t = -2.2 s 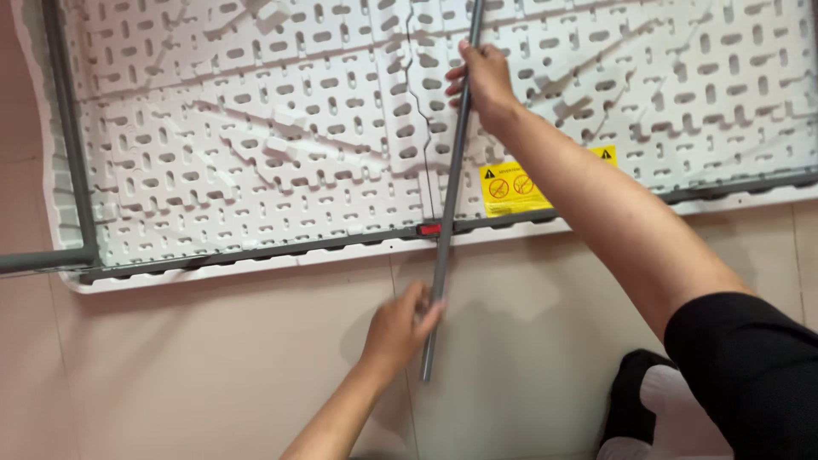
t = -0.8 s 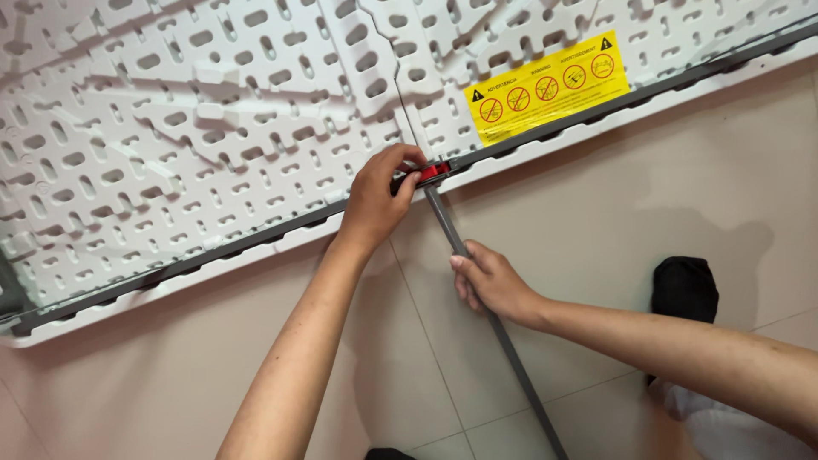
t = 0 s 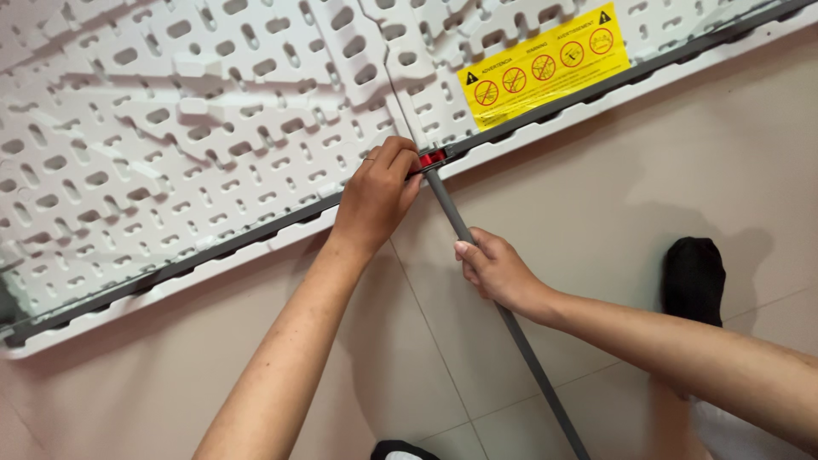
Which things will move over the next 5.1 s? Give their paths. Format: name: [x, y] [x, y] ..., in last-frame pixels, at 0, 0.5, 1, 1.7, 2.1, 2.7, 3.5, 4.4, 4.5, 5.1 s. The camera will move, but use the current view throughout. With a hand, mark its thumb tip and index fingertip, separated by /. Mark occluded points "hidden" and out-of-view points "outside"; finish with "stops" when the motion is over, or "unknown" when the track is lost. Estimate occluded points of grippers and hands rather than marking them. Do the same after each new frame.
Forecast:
gray metal rod: [518, 336] [561, 320] [552, 325] [554, 331] [550, 337] [549, 340] [568, 322] [564, 323] [581, 324] [555, 323]
left hand: [419, 179]/[413, 167] [418, 182]/[415, 172] [416, 181]/[415, 171] [407, 181]/[411, 156] stops
right hand: [459, 243]/[463, 260] [477, 236]/[483, 259] [467, 238]/[469, 259] [469, 235]/[471, 253] [469, 235]/[470, 254] [464, 237]/[466, 257] [482, 222]/[482, 247] [474, 226]/[480, 233] [481, 229]/[488, 229] [467, 226]/[474, 245]

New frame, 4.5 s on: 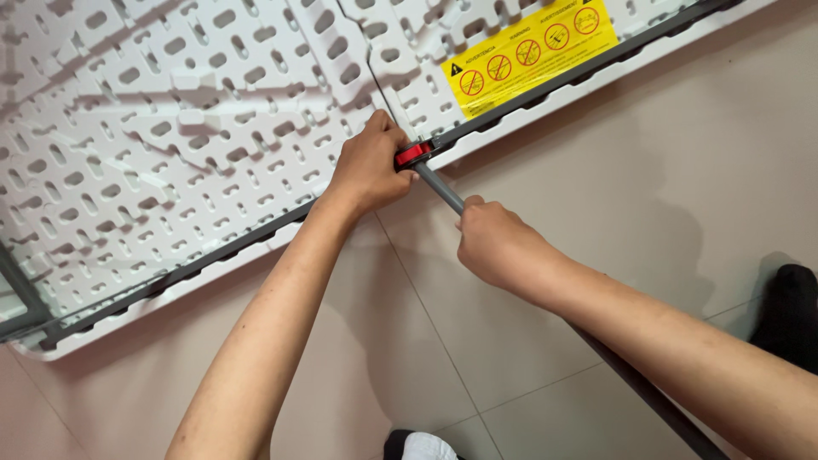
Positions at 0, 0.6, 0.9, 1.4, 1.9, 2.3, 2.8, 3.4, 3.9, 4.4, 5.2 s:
gray metal rod: [573, 325] [543, 324] [545, 326] [574, 309] [558, 299] [565, 300] [532, 326] [507, 326] [504, 328] [509, 323] [507, 316]
left hand: [411, 179]/[402, 156] [396, 175]/[402, 158] [420, 183]/[405, 158] [411, 179]/[401, 161] [400, 172]/[399, 162] [399, 162]/[404, 147] [399, 150]/[404, 136] [389, 147]/[402, 134] [406, 140]/[401, 135] [398, 142]/[400, 136] [400, 136]/[396, 134]
right hand: [467, 229]/[475, 229] [451, 227]/[459, 245] [458, 226]/[464, 249] [465, 218]/[472, 241] [484, 241]/[487, 236] [468, 216]/[486, 222] [446, 216]/[457, 229] [438, 218]/[448, 233] [435, 223]/[447, 236] [436, 218]/[450, 232] [437, 211]/[456, 231]

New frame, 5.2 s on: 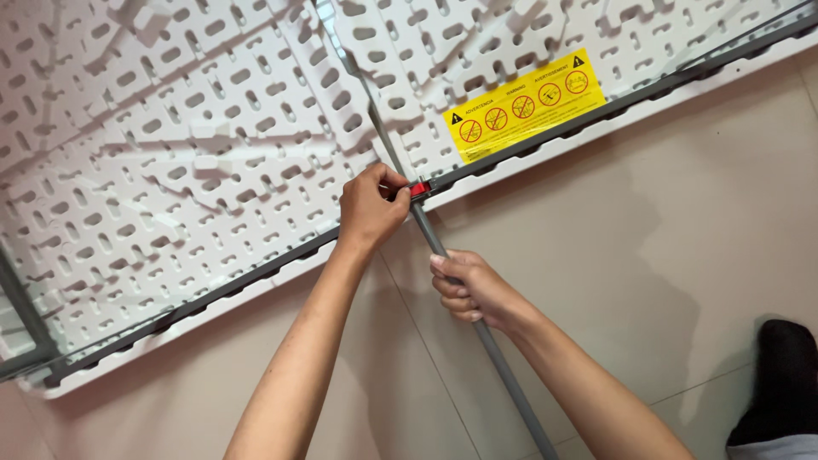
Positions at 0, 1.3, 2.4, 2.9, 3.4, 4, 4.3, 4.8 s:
gray metal rod: [496, 355] [503, 364] [559, 294] [521, 188] outside outside outside outside
left hand: [403, 189]/[399, 186] [402, 195]/[421, 174] [411, 231]/[395, 193] [406, 239]/[391, 206] [414, 158]/[420, 129] [267, 117]/[256, 96] [355, 150]/[325, 108] [384, 187]/[375, 141]
right hand: [434, 256]/[450, 274] [449, 258]/[463, 291] [465, 198]/[473, 172] [446, 62]/[444, 68] unknown

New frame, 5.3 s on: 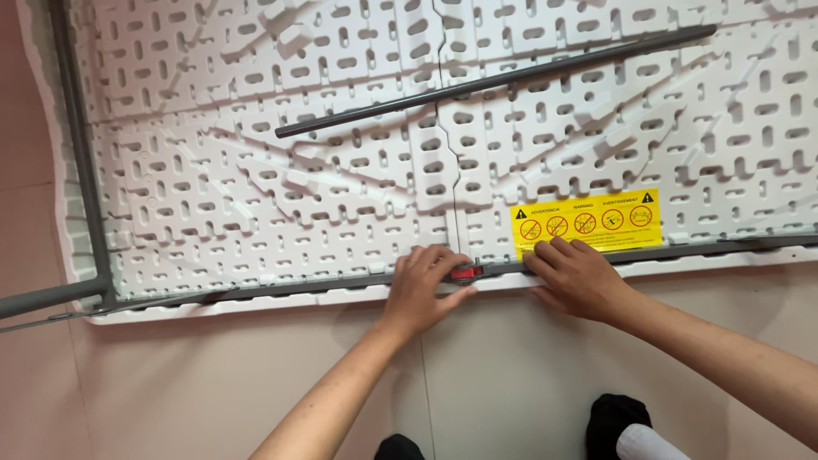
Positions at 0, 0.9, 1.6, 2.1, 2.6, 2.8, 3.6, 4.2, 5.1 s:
gray metal rod: [498, 80] [508, 66] [490, 80] outside outside outside [462, 34] [458, 43] [456, 36]
left hand: [470, 290]/[462, 261] [455, 220]/[456, 206] [356, 150]/[352, 140] [396, 144]/[401, 148] [525, 97]/[531, 98] [435, 67]/[443, 70] outside outside outside
right hand: [536, 290]/[528, 260] [525, 121]/[496, 71] [513, 92]/[516, 83] outside outside [495, 41]/[494, 23] [467, 122]/[461, 110] [460, 117]/[453, 102] [445, 118]/[451, 97]

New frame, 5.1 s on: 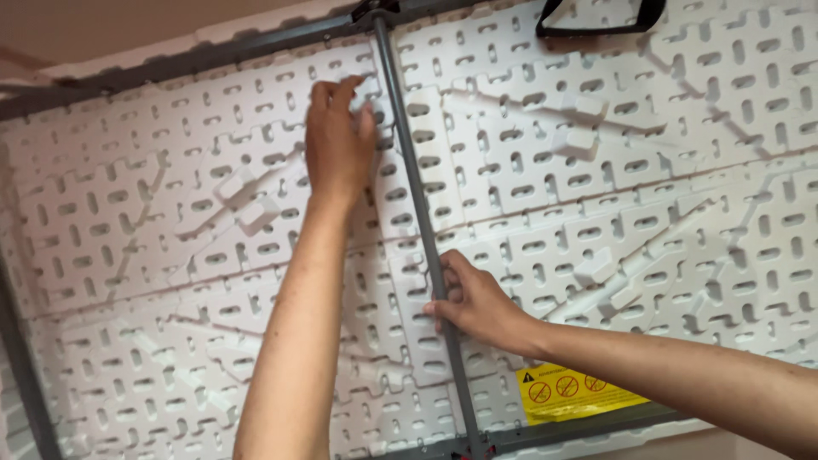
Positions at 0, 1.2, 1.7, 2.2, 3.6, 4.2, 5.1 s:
left hand: [368, 106]/[359, 80] [369, 19]/[346, 26] [350, 51]/[353, 16] [371, 38]/[355, 8] [372, 38]/[359, 67] [369, 36]/[356, 66] [367, 29]/[360, 52]
right hand: [427, 307]/[431, 276] [416, 305]/[414, 286] [418, 303]/[418, 291] [427, 284]/[447, 276] [432, 265]/[445, 257] [410, 268]/[426, 269] [435, 340]/[460, 332]

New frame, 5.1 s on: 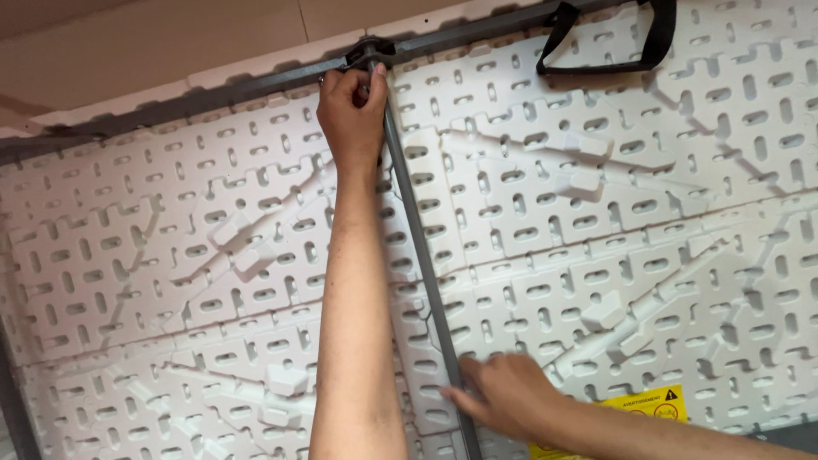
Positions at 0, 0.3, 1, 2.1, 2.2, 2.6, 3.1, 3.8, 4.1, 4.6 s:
gray metal rod: [431, 287] [439, 285] [431, 288] [426, 288] [428, 290] [431, 286] [423, 310] [437, 322] stops
left hand: [382, 73]/[374, 94] [389, 81]/[376, 101] [395, 88]/[378, 113] [392, 91]/[377, 115] [391, 91]/[386, 109] [391, 90]/[390, 105] [404, 310]/[388, 285] outside outside outside
right hand: [447, 386]/[473, 376] [459, 396]/[474, 397] [446, 399]/[481, 405] [443, 381]/[463, 395] [441, 382]/[466, 393] [444, 378]/[457, 388] [454, 413]/[477, 410] outside outside outside

